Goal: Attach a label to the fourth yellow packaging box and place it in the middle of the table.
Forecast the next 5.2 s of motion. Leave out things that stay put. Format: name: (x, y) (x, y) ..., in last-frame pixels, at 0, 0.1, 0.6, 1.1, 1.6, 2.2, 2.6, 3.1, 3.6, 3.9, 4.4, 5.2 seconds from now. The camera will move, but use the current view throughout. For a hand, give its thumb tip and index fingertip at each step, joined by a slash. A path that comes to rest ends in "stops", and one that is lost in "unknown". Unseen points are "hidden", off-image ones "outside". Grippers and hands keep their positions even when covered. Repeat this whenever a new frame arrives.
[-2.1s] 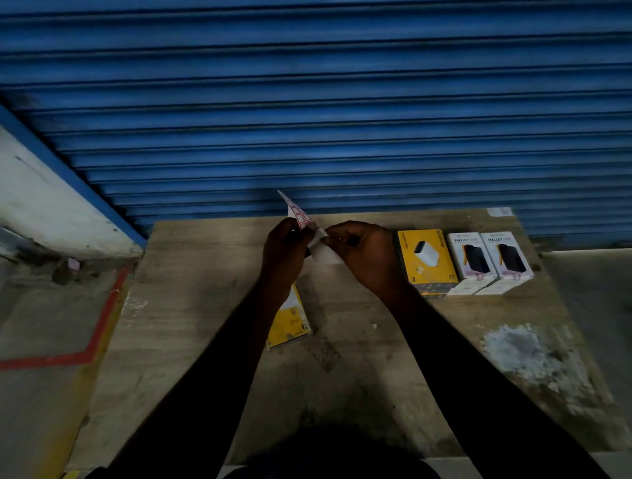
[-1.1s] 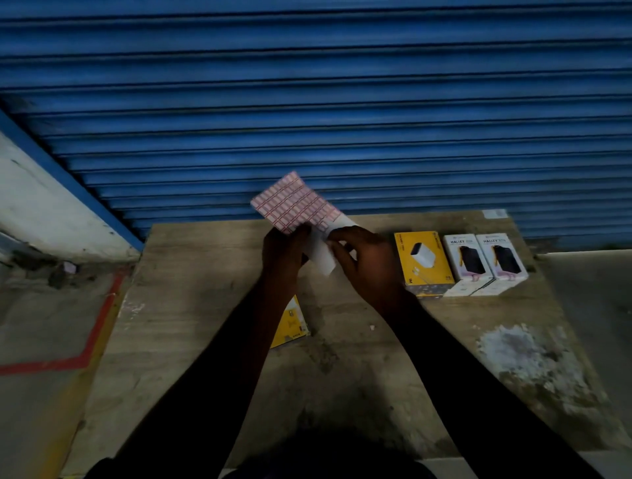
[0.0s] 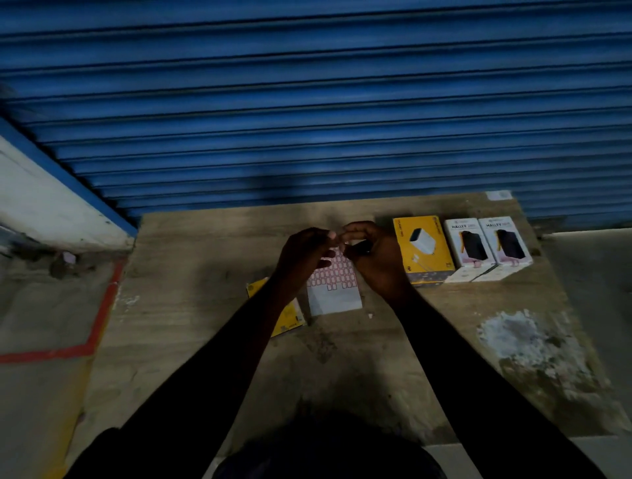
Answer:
yellow packaging box: (281, 310) (281, 310) (281, 310) (281, 310) (273, 307) (269, 271) (270, 206) (284, 183) (283, 149) (292, 143) (292, 141) (308, 159)
small red and white label: (341, 243) (337, 244) (332, 254) (307, 263) (300, 261) (291, 259) (300, 211) (319, 194) (311, 181) (311, 168) (312, 171) (324, 192)
left hand: (333, 235)/(334, 236) (331, 237)/(333, 236) (318, 243)/(313, 233) (301, 265)/(296, 252) (266, 306)/(254, 296) (273, 293)/(250, 256) (255, 215)/(248, 211) (281, 198)/(286, 196) (284, 161)/(292, 159) (283, 147)/(293, 144) (282, 145)/(292, 146) (302, 172)/(312, 172)
right hand: (341, 246)/(345, 230) (339, 246)/(342, 232) (331, 255)/(333, 248) (313, 266)/(311, 262) (292, 306)/(293, 307) (289, 265)/(293, 260) (295, 223)/(300, 208) (320, 206)/(309, 192) (314, 178)/(310, 174) (321, 164)/(313, 161) (317, 175)/(311, 166) (329, 198)/(323, 189)

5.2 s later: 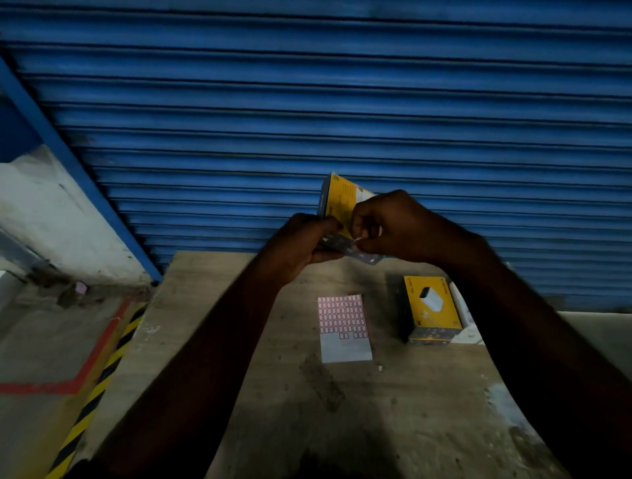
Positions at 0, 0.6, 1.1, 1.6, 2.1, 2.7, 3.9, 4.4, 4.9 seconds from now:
yellow packaging box: (347, 215) (369, 239) (360, 237) (349, 236) (349, 232) (355, 221) (359, 221) (378, 241) (399, 257)
small red and white label: (358, 241) (371, 265) (364, 262) (356, 249) (359, 240) (359, 236) (352, 260) hidden hidden
left hand: (341, 225)/(347, 225) (355, 248)/(356, 245) (346, 243)/(351, 244) (335, 228)/(347, 223) (346, 228)/(337, 214) (348, 237)/(334, 201) (341, 243)/(330, 204) (334, 220)/(353, 225) (372, 235)/(380, 240)
right hand: (361, 246)/(358, 239) (369, 267)/(372, 231) (359, 256)/(367, 234) (358, 249)/(362, 236) (367, 242)/(367, 225) (363, 238)/(369, 223) (365, 236)/(396, 222) (396, 251)/(405, 227) (420, 266)/(426, 242)

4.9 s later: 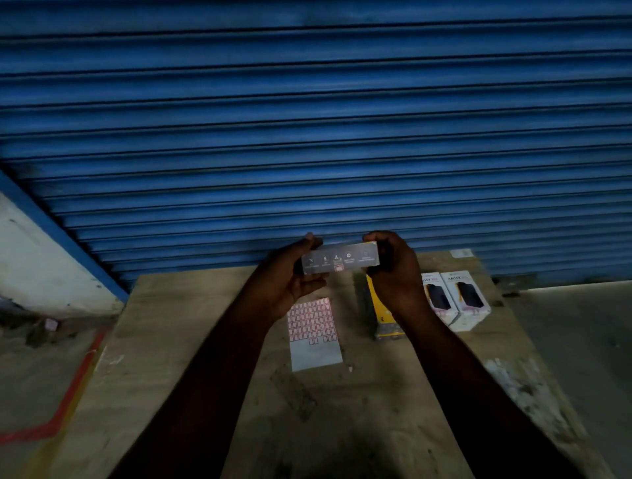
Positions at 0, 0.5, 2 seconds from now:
yellow packaging box: (340, 258) (368, 274) (395, 288)
left hand: (308, 240)/(320, 244) (361, 277)/(359, 273) (380, 291)/(379, 302)
right hand: (363, 264)/(364, 240) (393, 293)/(389, 263) (414, 314)/(411, 292)

